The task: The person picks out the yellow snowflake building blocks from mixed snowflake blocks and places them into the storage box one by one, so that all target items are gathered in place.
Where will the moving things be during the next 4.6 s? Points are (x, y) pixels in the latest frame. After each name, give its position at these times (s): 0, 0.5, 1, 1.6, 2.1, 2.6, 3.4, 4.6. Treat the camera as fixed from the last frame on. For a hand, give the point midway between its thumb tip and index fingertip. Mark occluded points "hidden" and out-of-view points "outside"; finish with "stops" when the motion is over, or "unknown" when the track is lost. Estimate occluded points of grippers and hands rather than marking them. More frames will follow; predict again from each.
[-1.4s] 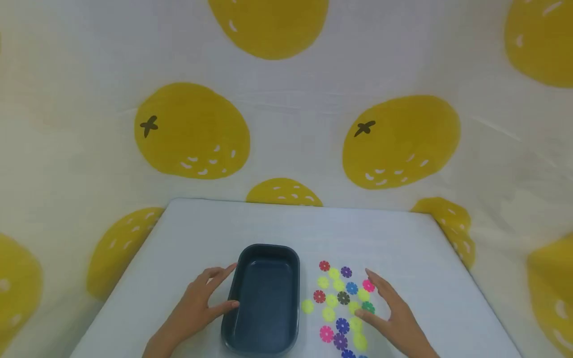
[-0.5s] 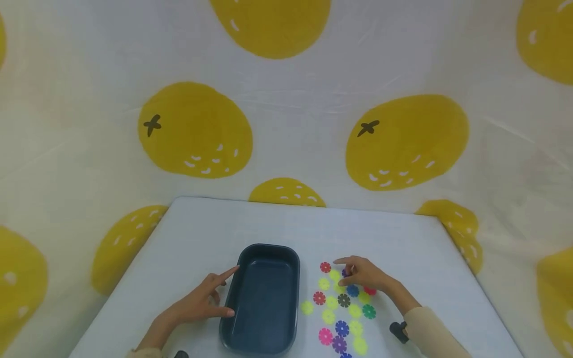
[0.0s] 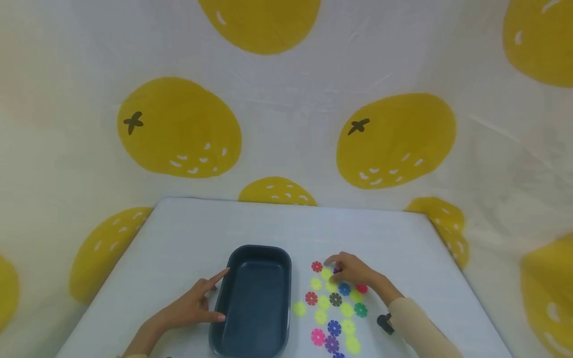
yellow snowflake block: (327, 273) (327, 273) (327, 273) (331, 272) (328, 270) (319, 274) (298, 276) (271, 271)
right hand: (327, 275) (327, 274) (326, 275) (327, 276) (327, 273) (318, 275) (297, 276) (270, 271)

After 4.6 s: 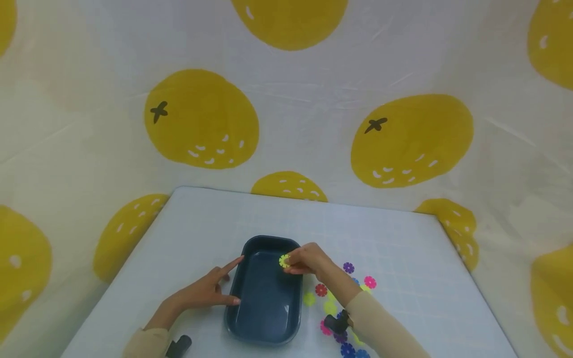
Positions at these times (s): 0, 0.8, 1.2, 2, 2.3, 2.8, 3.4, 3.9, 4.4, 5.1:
yellow snowflake block: (285, 262) (267, 254) (262, 253) (258, 257) stops
right hand: (283, 261) (266, 255) (261, 254) (256, 257) (255, 259) (256, 260) (256, 253) (297, 249) (351, 300) (358, 303)

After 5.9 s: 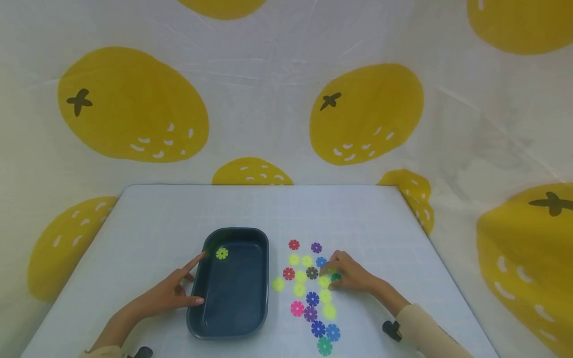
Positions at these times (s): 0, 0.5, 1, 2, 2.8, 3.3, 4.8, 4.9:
yellow snowflake block: (324, 281) (326, 281) (329, 283) (328, 280) (322, 284) (317, 283) (297, 282) (296, 282)
right hand: (323, 284) (325, 284) (326, 287) (327, 280) (321, 284) (316, 284) (293, 281) (292, 279)

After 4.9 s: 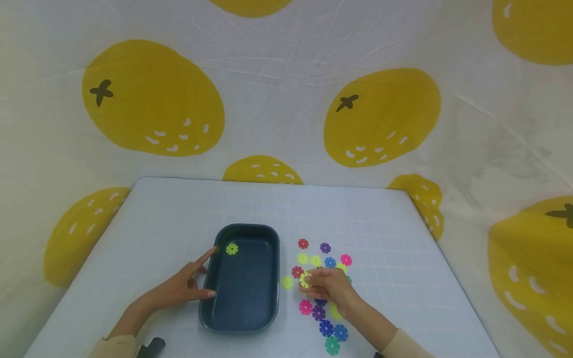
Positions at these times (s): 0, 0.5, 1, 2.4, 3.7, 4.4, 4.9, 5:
yellow snowflake block: (305, 280) (303, 280) (300, 280) (289, 280) (275, 276) (266, 273) (260, 273) (259, 273)
right hand: (302, 278) (300, 278) (297, 277) (286, 278) (271, 274) (262, 273) (257, 272) (255, 271)

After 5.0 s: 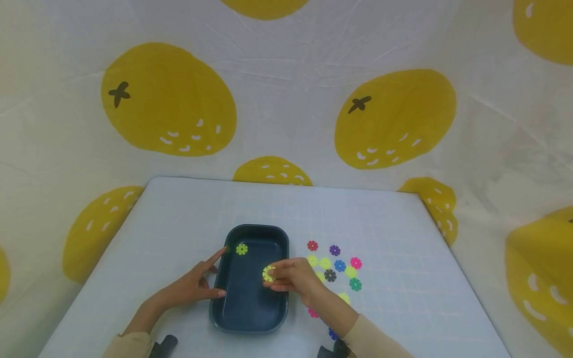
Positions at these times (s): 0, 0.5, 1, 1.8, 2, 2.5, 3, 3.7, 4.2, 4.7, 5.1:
yellow snowflake block: (269, 273) (263, 272) (257, 271) (247, 262) (243, 260) (240, 257) (238, 257) (239, 261) stops
right hand: (265, 272) (260, 271) (253, 270) (242, 261) (239, 260) (237, 258) (235, 257) (238, 262) (239, 265) (242, 261) (242, 257)

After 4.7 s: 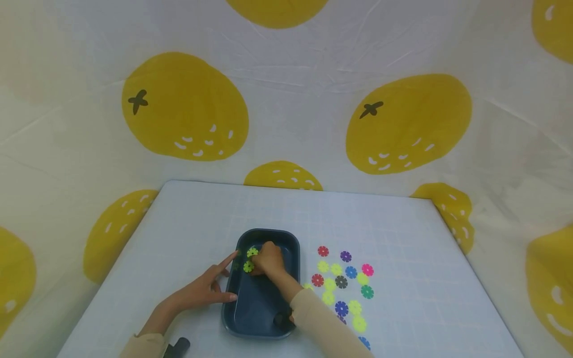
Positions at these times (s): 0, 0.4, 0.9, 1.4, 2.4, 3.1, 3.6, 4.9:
right hand: (253, 264) (253, 261) (241, 248) (292, 237) (339, 271) (336, 272) stops

